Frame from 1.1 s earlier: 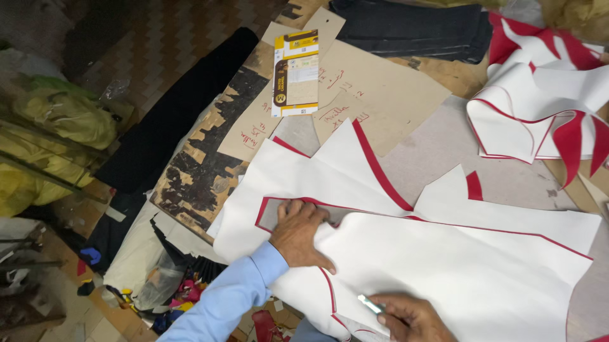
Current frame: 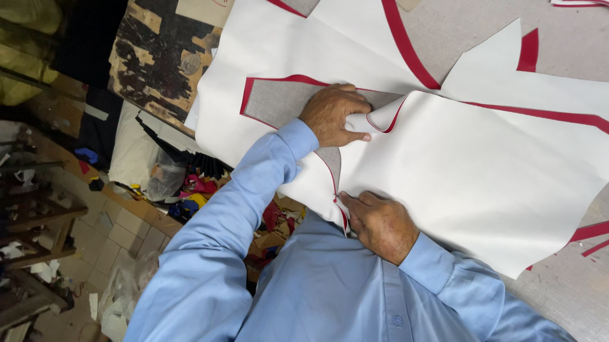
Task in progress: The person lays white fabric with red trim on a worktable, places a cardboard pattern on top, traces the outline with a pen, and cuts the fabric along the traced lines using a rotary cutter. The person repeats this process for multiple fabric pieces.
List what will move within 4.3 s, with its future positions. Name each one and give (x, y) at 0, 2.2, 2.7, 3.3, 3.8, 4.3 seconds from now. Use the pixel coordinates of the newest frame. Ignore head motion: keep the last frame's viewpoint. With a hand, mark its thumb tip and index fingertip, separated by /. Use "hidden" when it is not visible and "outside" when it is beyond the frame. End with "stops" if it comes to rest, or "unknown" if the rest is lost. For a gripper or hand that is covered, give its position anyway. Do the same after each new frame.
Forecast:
white fabric panel with red edges: (471, 176) outside stops
jagged white and red fabric offcut: (366, 48) (366, 48) (352, 54) (356, 81) (366, 83) (370, 84)
large white fabric sheet with red edges: (285, 171) (285, 171) (294, 184) (276, 186) (269, 196) (281, 192)
small teal cutter: (343, 201) hidden hidden (408, 112) (379, 70) (349, 27)
left hand: (366, 143)/(362, 118) outside (253, 96)/(222, 76) (237, 114)/(231, 110) (229, 119)/(223, 117) (250, 116)/(229, 107)

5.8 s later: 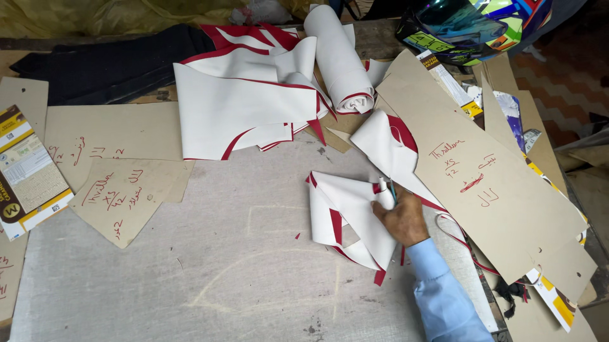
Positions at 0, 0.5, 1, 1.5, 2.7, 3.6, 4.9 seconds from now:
jagged white and red fabric offcut: (354, 219) (401, 130) (376, 146) stops
large white fabric sheet with red edges: outside outside outside outside (243, 275) (270, 280) (260, 270)
small teal cutter: (392, 190) (403, 185) (416, 178) stops
right hand: (374, 206)/(385, 188) (432, 142)/(463, 106) outside outside (374, 334)/(382, 325) (397, 262)/(404, 261) (420, 338)/(399, 336)

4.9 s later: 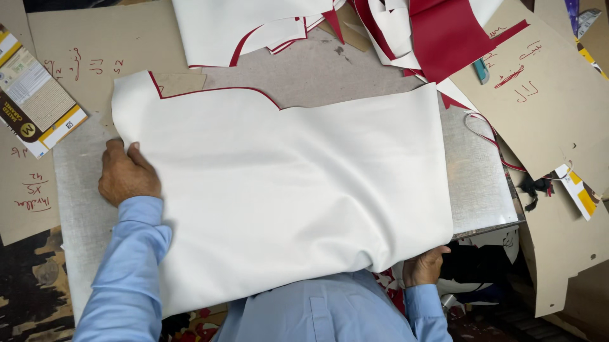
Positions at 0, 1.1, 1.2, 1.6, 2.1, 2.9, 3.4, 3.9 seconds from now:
large white fabric sheet with red edges: (290, 195) (302, 195) (302, 195) (289, 199) (303, 243) stops
long cardboard pattern with printed back: (114, 43) (114, 43) (114, 43) (114, 43) (30, 55) (187, 125) (312, 181) (235, 205)
left hand: (136, 146)/(122, 149) (130, 159)/(118, 161) (129, 159)/(117, 160) (124, 166)/(103, 162) (158, 161)/(110, 140) (161, 164)/(117, 144) (209, 227)/(202, 200) (150, 260)/(120, 242)
right hand: (451, 248)/(427, 245) (439, 132)/(458, 133) (436, 129)/(457, 124) (279, 195)/(285, 140) (121, 80)/(98, 15) unknown

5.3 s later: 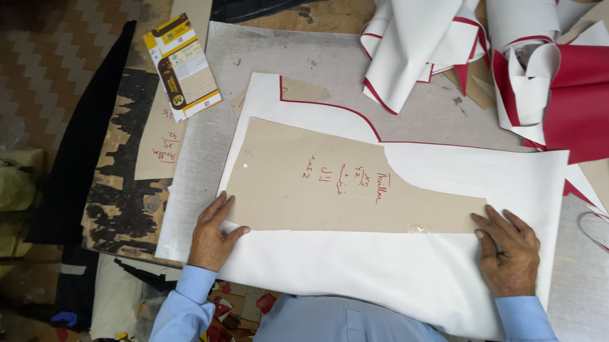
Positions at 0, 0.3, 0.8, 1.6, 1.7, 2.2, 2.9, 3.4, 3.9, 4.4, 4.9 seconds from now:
large white fabric sheet with red edges: (376, 252) (376, 252) (376, 252) (375, 256) (368, 258) (346, 242) stops
long cardboard pattern with printed back: (338, 182) (336, 184) (333, 181) (338, 186) (339, 187) (335, 169) (327, 165) (388, 199) (420, 199) (480, 186) (427, 202)
left hand: (249, 232)/(232, 198) (252, 234)/(232, 199) (246, 230)/(227, 198) (275, 118)/(231, 86) (273, 119)/(234, 90) (293, 227)/(292, 224) (256, 186)/(274, 167) (327, 165)/(346, 152) (306, 207)/(309, 168) (302, 178)/(313, 170) (301, 208)/(299, 177)
right hand: (475, 233)/(474, 222) (475, 232)/(475, 223) (477, 233)/(475, 225) (470, 234)/(480, 218) (466, 230)/(476, 209) (425, 228)/(436, 209) (443, 302)/(433, 284) (468, 236)/(494, 206) (521, 228)/(543, 198) outside (528, 263)/(540, 240)

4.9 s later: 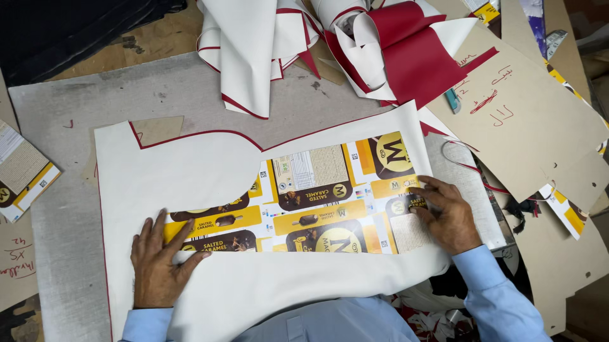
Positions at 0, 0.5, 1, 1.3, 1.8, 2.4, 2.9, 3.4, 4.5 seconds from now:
long cardboard pattern with printed back: (319, 199) (324, 198) (328, 200) (325, 201) (218, 213) (242, 226) (226, 217) (219, 216) (211, 212)
left hand: (207, 255)/(192, 225) (202, 227)/(177, 204) (201, 232)/(182, 207) (196, 234)/(160, 208) (228, 271)/(173, 244) (206, 298)/(230, 265) (169, 308)/(108, 290) (159, 305)/(97, 300) (126, 315)/(82, 307)
right hand: (415, 214)/(416, 191) (413, 257)/(423, 217) (413, 253)/(421, 220) (410, 241)/(434, 215) (318, 272)/(308, 251) (361, 208)/(374, 178) (344, 221)/(346, 192) (353, 205)/(356, 189) (356, 197)/(354, 188)

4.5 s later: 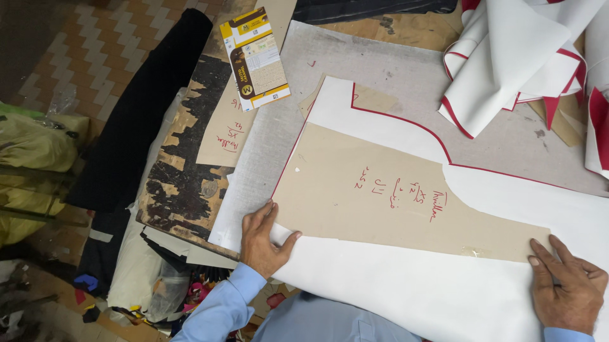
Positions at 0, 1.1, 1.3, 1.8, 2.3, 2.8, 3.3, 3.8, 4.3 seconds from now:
long cardboard pattern with printed back: (390, 195) (393, 211) (393, 211) (393, 211) (392, 202) (389, 202) (384, 207) (393, 211) (391, 210)
small cardboard pattern with red writing: (375, 100) (370, 111) (369, 78) (364, 49) stops
left hand: (296, 232)/(274, 206) (376, 102)/(382, 95) (392, 56)/(400, 47) (313, 188)/(315, 163) (296, 229)/(279, 201) (305, 243)/(278, 203) (306, 240)/(284, 203) (306, 248)/(283, 211) (305, 249)/(282, 214)
right hand: (533, 268)/(536, 258) (531, 271)/(538, 257) (532, 273)/(539, 260) (532, 270)/(538, 261) (545, 272)/(545, 262) (535, 269)/(539, 258) (549, 270)/(553, 253) (548, 271)/(551, 258) (548, 271)/(549, 259)

